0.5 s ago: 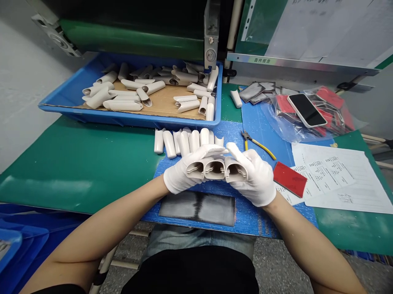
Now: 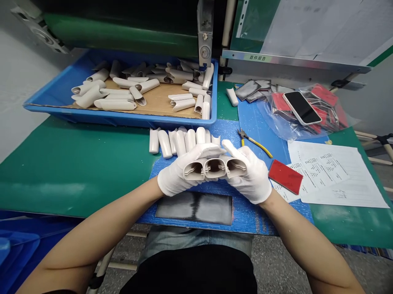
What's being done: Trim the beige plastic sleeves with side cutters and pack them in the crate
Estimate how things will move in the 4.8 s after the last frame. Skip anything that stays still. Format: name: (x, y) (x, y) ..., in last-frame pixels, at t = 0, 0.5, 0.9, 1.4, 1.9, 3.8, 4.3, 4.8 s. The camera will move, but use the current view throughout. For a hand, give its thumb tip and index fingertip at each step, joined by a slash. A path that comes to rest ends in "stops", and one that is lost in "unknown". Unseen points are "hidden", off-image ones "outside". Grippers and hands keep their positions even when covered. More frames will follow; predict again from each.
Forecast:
bunch of three beige plastic sleeves: (215, 168) (219, 161) (215, 148) (224, 146) stops
yellow-handled side cutters: (249, 141) (249, 141) (249, 141) (249, 141) (249, 141) (249, 137) (255, 131) (225, 155)
bunch of three beige plastic sleeves: hidden hidden hidden hidden hidden hidden (110, 72) (195, 147)
left hand: (215, 165)/(225, 152) (219, 174)/(207, 156) (210, 152)/(191, 138) unknown
right hand: (220, 169)/(222, 140) (216, 167)/(219, 156) (213, 149)/(220, 156) (231, 133)/(233, 157) (235, 138)/(239, 144) (256, 145)/(253, 144) (258, 141)/(258, 134) (235, 150)/(232, 128)

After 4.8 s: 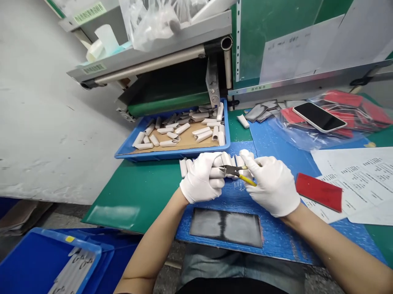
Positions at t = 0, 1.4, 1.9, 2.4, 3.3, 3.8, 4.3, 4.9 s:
yellow-handled side cutters: (240, 173) (236, 178) (236, 178) (234, 183) (258, 154) (280, 158) stops
bunch of three beige plastic sleeves: (216, 169) (211, 172) (211, 172) (207, 169) (207, 168) (222, 166) (240, 163) (236, 167)
left hand: (219, 184)/(223, 160) (214, 183)/(216, 156) (213, 183)/(216, 155) (210, 178)/(211, 151) (212, 177)/(209, 151) unknown
right hand: (250, 168)/(242, 150) (246, 176)/(233, 157) (246, 175)/(233, 156) (243, 179)/(229, 158) (257, 160)/(258, 147) (251, 155)/(251, 156) (241, 168)/(240, 169) (238, 170)/(240, 165)

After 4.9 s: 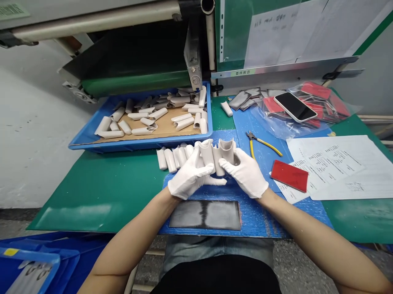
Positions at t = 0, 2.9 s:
right hand: (219, 159)/(221, 154) (221, 170)/(214, 158)

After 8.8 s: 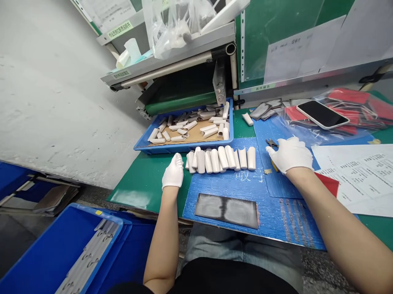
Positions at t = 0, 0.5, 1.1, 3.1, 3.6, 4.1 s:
right hand: (267, 147)/(280, 146) (267, 147)/(278, 143) (243, 145)/(244, 131) (193, 127)/(195, 122) unknown

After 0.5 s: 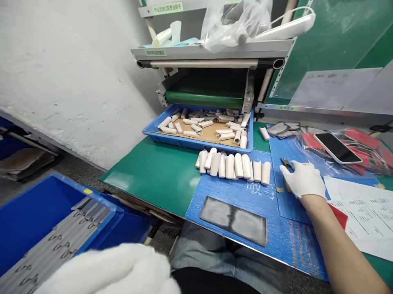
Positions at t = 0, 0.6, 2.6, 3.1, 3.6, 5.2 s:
right hand: (281, 166)/(290, 165) (265, 159)/(268, 146) (209, 127)/(211, 123) unknown

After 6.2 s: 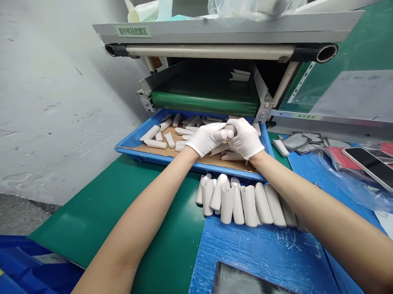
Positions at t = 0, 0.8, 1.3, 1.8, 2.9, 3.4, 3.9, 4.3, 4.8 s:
bunch of three beige plastic sleeves: (225, 133) (286, 231) (291, 216) (311, 228) (296, 216) (290, 216) (295, 220) (297, 222) (296, 225)
left hand: (226, 135)/(228, 127) (298, 212)/(317, 200) (285, 213)/(303, 191) (304, 244)/(289, 191) (298, 230)/(283, 201) (298, 224)/(282, 201) (310, 240)/(289, 199) (309, 235)/(286, 198) (285, 210)/(291, 199)

